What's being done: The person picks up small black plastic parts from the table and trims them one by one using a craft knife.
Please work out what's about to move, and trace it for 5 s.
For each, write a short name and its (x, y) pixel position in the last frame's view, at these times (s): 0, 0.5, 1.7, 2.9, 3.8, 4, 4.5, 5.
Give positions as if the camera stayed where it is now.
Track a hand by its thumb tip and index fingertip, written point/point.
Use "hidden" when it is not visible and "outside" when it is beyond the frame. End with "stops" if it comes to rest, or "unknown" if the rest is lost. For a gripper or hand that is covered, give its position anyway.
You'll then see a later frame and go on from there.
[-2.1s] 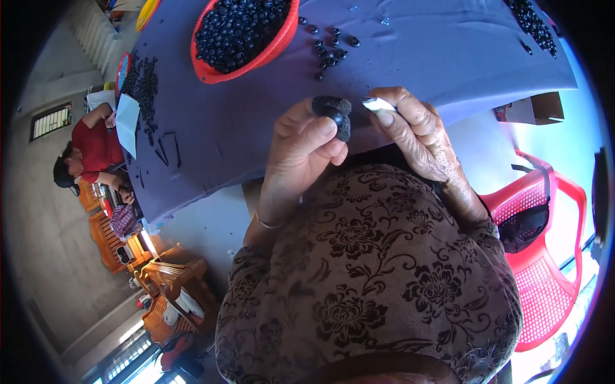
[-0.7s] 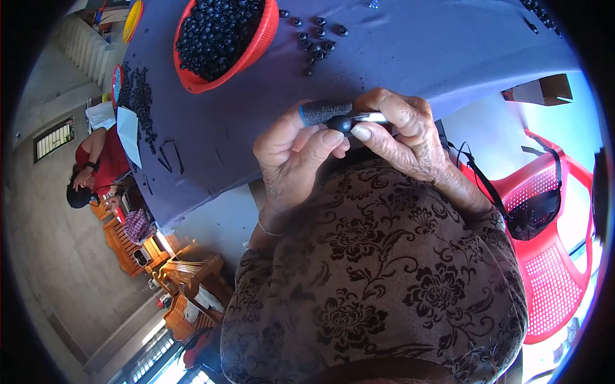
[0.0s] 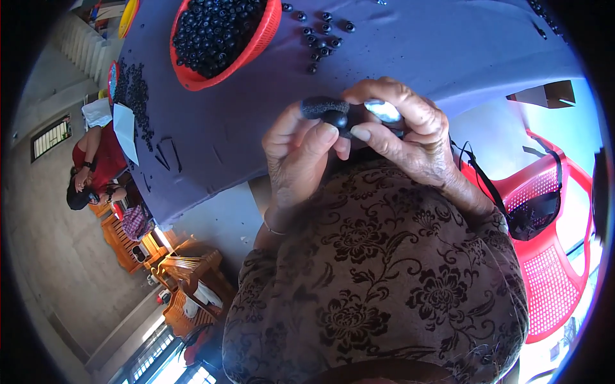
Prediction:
craft knife with blue handle: (384, 111) (369, 140) (375, 125) (372, 191) (376, 173) (376, 154) (358, 132) (377, 146)
small black plastic part: (335, 121) (341, 111) (343, 108) (347, 175) (356, 176) (358, 177) (315, 147) (341, 151)
left hand: (325, 127)/(330, 104) (325, 103)/(346, 110) (329, 106)/(337, 107) (340, 172)/(349, 168) (351, 182)/(359, 175) (355, 175)/(365, 169) (302, 153)/(322, 134) (332, 163)/(341, 124)
right hand: (361, 125)/(351, 97) (350, 120)/(353, 103) (350, 114)/(354, 104) (357, 181)/(342, 169) (365, 185)/(348, 174) (362, 179)/(353, 169) (356, 141)/(346, 126) (375, 153)/(362, 144)

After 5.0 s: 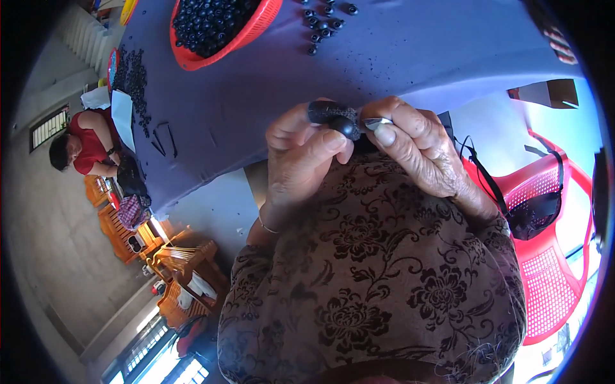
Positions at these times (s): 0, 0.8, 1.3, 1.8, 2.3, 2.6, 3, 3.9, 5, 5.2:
craft knife with blue handle: (379, 124) (384, 129) (376, 127) (374, 132) (375, 140) (376, 140) (376, 134) (375, 134) (372, 128) (371, 128)
small black plastic part: (341, 127) (348, 126) (347, 121) (349, 131) (352, 135) (353, 130) (353, 133) (353, 132) (353, 125) (351, 125)
left hand: (331, 139)/(341, 98) (348, 137)/(345, 110) (346, 134)/(342, 109) (338, 133)/(347, 123) (340, 129)/(349, 126) (339, 124)/(349, 127) (332, 129)/(351, 121) (337, 126)/(351, 127) (339, 119)/(348, 123) (340, 118)/(348, 123)
right hand: (377, 131)/(363, 121) (379, 137)/(364, 113) (365, 140)/(361, 113) (354, 152)/(360, 112) (356, 159)/(366, 124) (356, 153)/(370, 124) (358, 152)/(370, 119) (355, 157)/(365, 115) (351, 149)/(367, 106) (351, 147)/(366, 108)

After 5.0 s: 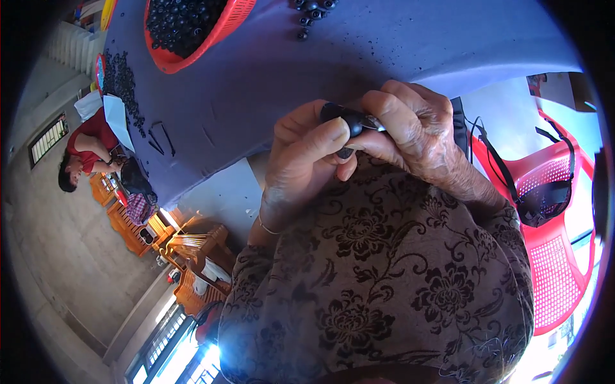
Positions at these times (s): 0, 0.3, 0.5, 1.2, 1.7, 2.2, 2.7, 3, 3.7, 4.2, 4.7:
craft knife with blue handle: (375, 125) (373, 125) (373, 133) (379, 115) (400, 121) (380, 142) (377, 136) (373, 129) (353, 112) (364, 99) (352, 101)
small black plastic part: (352, 125) (350, 124) (349, 121) (350, 149) (351, 144) (354, 147) (345, 139) (346, 138) (325, 115) (316, 113) (309, 120)
left hand: (336, 119)/(347, 122) (336, 118)/(347, 121) (328, 116)/(344, 118) (344, 150)/(352, 139) (339, 144)/(353, 126) (335, 143)/(343, 120) (340, 142)/(340, 119) (347, 141)/(347, 122) (321, 118)/(329, 103) (319, 115)/(326, 102) (312, 121)/(325, 110)
right hand: (352, 147)/(368, 101) (352, 146)/(367, 102) (352, 145)/(367, 110) (357, 150)/(343, 109) (384, 100)/(368, 99) (375, 158)/(355, 144) (370, 150)/(350, 132) (369, 143)/(347, 129) (350, 124)/(346, 123) (340, 107)/(331, 93) (324, 115)/(330, 99)

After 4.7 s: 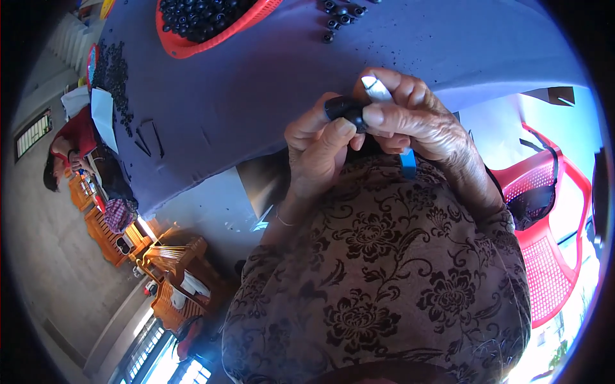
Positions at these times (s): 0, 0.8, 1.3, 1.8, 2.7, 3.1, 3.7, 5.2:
craft knife with blue handle: (386, 106) (424, 109) (437, 118) (416, 99) (429, 119) (412, 108) (412, 112) (387, 126)
small black plastic part: (355, 118) (262, 70) stops
small black plastic part: (329, 37) (329, 37) (326, 40) (354, 99) (374, 133) (375, 123) (393, 133) hidden
left hand: (343, 122)/(356, 112) (275, 73)/(257, 66) (336, 47)/(319, 44) (338, 92)/(353, 83) (361, 131)/(374, 128) (350, 123)/(365, 112) (374, 140)/(381, 120) unknown
right hand: (360, 116)/(362, 102) (412, 90)/(402, 95) (434, 100)/(411, 101) (380, 108)/(387, 76) (412, 135)/(396, 100) (407, 118)/(397, 102) (391, 144)/(390, 123) (367, 142)/(385, 117)

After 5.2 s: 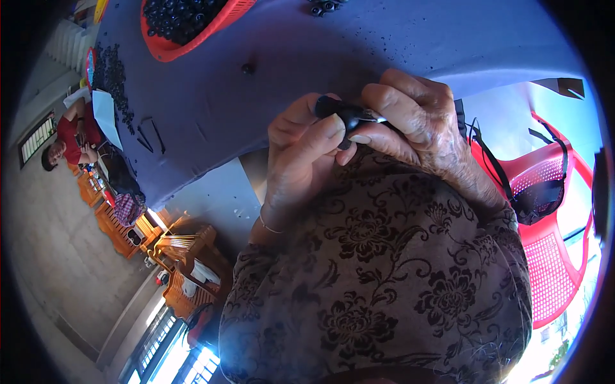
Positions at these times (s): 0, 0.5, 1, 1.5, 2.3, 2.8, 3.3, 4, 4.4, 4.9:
craft knife with blue handle: (375, 118) (373, 116) (363, 128) (391, 92) (399, 93) (388, 129) (383, 128) (367, 127) (366, 115) (365, 114)
small black plastic part: hidden (347, 113) (342, 93) (358, 117) (363, 117) (363, 131) (356, 133) (341, 124) (341, 116) (340, 109)
right hand: (353, 136)/(372, 109) (353, 133)/(375, 106) (351, 136)/(365, 111) (363, 118)/(363, 96) (375, 108)/(368, 84) (372, 152)/(383, 116) (365, 157)/(379, 108) (347, 148)/(368, 112) (344, 140)/(367, 101) (342, 130)/(364, 101)

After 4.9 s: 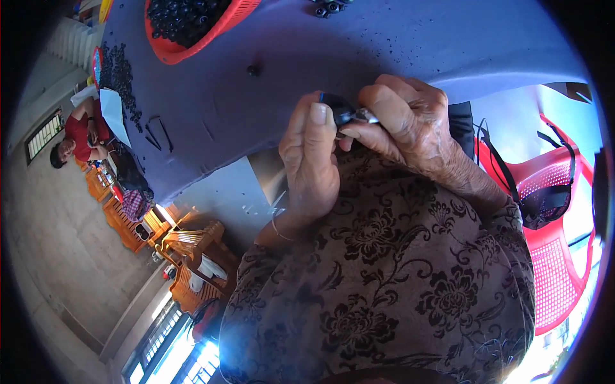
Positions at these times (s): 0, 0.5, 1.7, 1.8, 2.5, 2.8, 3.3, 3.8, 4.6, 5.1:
craft knife with blue handle: (368, 117) (381, 106) (392, 108) (392, 105) (411, 82) (427, 78) (420, 77) (386, 109) (398, 177) (384, 105)
small black plastic part: (342, 114) (336, 103) (361, 131) (360, 129) (220, 70) (232, 68) stops
small black plastic part: (321, 12) (321, 12) (321, 12) (321, 12) (321, 12) (325, 12) (310, 34) (346, 119) (354, 200) (341, 139)
left hand: (307, 105)/(340, 98) (307, 97)/(342, 99) (356, 129)/(370, 111) (354, 127)/(366, 109) (252, 63)/(239, 64) (333, 23)/(312, 17) (317, 41)/(312, 29) (336, 115)/(341, 85) (348, 176)/(362, 170) (327, 134)/(354, 124)
right hand: (346, 134)/(367, 105) (355, 135)/(364, 106) (360, 120)/(357, 93) (358, 114)/(357, 89) (387, 68)/(389, 72) (420, 52)/(406, 64) (403, 65)/(395, 73) (363, 121)/(346, 94) (364, 200)/(354, 188) (362, 121)/(345, 115)

